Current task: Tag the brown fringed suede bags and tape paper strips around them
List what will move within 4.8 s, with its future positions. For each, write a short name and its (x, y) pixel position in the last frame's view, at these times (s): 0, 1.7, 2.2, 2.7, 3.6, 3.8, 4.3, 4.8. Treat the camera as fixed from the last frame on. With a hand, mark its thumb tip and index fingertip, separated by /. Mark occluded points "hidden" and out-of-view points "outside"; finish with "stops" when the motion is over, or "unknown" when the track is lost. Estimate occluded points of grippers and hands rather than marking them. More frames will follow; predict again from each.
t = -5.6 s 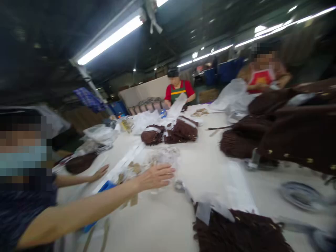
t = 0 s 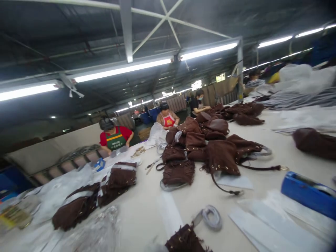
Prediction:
brown suede bucket bag: hidden (161, 190) (168, 177) (161, 185) stops
flat brown fringed bag with coiled strap: (185, 241) hidden hidden outside outside stops
kraft hang tag with white string: hidden hidden hidden hidden hidden hidden (145, 228) (141, 240)

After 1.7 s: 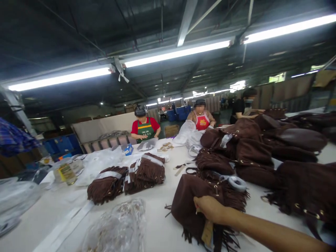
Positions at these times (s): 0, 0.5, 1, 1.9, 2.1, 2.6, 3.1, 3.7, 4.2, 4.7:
brown suede bucket bag: (202, 206) (216, 193) (204, 200) stops
right hand: (201, 210)/(199, 210) (224, 194)/(220, 198) (176, 230)/(181, 229) outside outside outside outside outside stops

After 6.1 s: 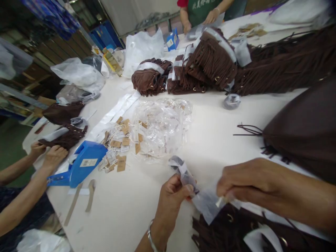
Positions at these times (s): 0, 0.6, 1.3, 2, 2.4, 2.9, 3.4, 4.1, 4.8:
flat brown fringed bag with coiled strap: (260, 237) (257, 235) (258, 236) (256, 237) (255, 236) (245, 239) (242, 243) outside outside
kraft hang tag with white string: (229, 199) (227, 171) (233, 169) (232, 168) (229, 169) (227, 169) (225, 171) (223, 176) (224, 180)
left hand: (193, 185)/(193, 183) (191, 187)/(190, 184) (189, 187)/(189, 183) (189, 187)/(189, 182) (190, 187)/(189, 183) (190, 186)/(188, 185) (193, 187)/(192, 186) (188, 211)/(194, 205) (186, 205)/(188, 208)
right hand: (222, 194)/(219, 202) (207, 187)/(207, 191) (210, 190)/(210, 195) (210, 190)/(206, 191) (207, 189)/(204, 191) (205, 189)/(205, 196) (205, 190)/(208, 200) (193, 195)/(205, 201) (198, 204)/(188, 202)

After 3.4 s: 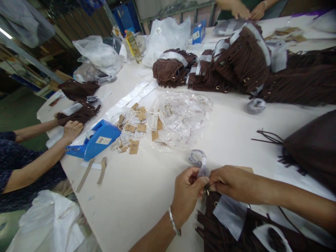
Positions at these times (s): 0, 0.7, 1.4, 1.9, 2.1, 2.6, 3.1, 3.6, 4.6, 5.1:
flat brown fringed bag with coiled strap: (260, 232) (266, 241) outside outside outside outside stops
kraft hang tag with white string: (242, 171) (239, 174) (244, 177) (234, 172) (226, 171) (222, 177) (218, 182) (213, 188) (216, 180) (206, 185)
left hand: (209, 179)/(206, 178) (199, 200)/(205, 196) (198, 194)/(199, 198) (193, 209)/(198, 210) (189, 199)/(189, 204) (199, 192)/(196, 185) (203, 190)/(201, 195) (204, 200)/(207, 205) (208, 191)/(199, 173) (212, 194)/(208, 183)
right hand: (218, 185)/(219, 194) (205, 187)/(215, 194) (213, 195)/(202, 192) (209, 196)/(205, 191) (209, 194)/(206, 193) (207, 188)/(205, 193) (212, 189)/(209, 194) (214, 176)/(211, 180) (226, 177)/(219, 178) (212, 181)/(207, 187)

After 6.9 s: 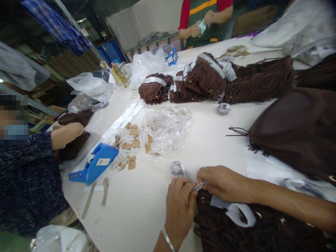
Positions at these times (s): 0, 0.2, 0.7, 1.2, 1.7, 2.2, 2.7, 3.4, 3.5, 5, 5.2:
kraft hang tag with white string: (195, 189) (193, 191) (190, 197) (186, 198) hidden hidden hidden (184, 196) (186, 193) stops
small clear plastic sleeve: hidden hidden (203, 198) (206, 186) (210, 182) (211, 184) (211, 185) hidden hidden (193, 186) (192, 186)
left hand: (193, 192)/(198, 187) (193, 192)/(198, 190) (190, 185)/(192, 189) (185, 183)/(186, 186) (188, 195)/(193, 193) (186, 194)/(190, 195) (190, 191)/(193, 191) (183, 197)/(188, 194) (182, 196)/(188, 195) (183, 182)/(184, 187) (181, 182)/(183, 187)
right hand: (207, 186)/(204, 187) (207, 184)/(205, 185) (205, 193)/(200, 189) (206, 183)/(200, 188) (205, 179)/(204, 180) (206, 178)/(208, 181) (207, 179)/(209, 183) (205, 173)/(195, 174) (201, 174)/(191, 172) (196, 179)/(189, 184) (195, 179)/(188, 183)

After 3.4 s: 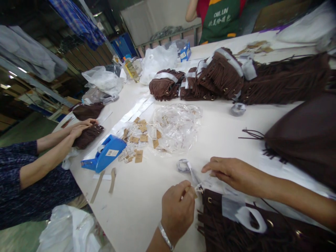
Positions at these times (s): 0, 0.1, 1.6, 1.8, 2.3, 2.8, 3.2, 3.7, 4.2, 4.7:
small clear plastic sleeve: hidden hidden (200, 185) (200, 185) (199, 185) (197, 186) (199, 191) (198, 193) (198, 191) (197, 195)
left hand: (190, 195)/(195, 193) (189, 194)/(196, 193) (190, 180)/(191, 185) (189, 180)/(190, 185) (190, 181)/(190, 185) (189, 182)/(191, 187) (191, 185)/(192, 189) (193, 183)/(192, 184) (191, 182)/(191, 184) (190, 183)/(188, 183)
right hand: (215, 174)/(204, 174) (210, 174)/(200, 171) (204, 179)/(196, 183) (203, 178)/(195, 182) (202, 178)/(194, 182) (202, 182)/(191, 178) (200, 184)/(191, 181) (201, 186)/(197, 183) (202, 185)/(197, 188) (198, 188)/(188, 183)

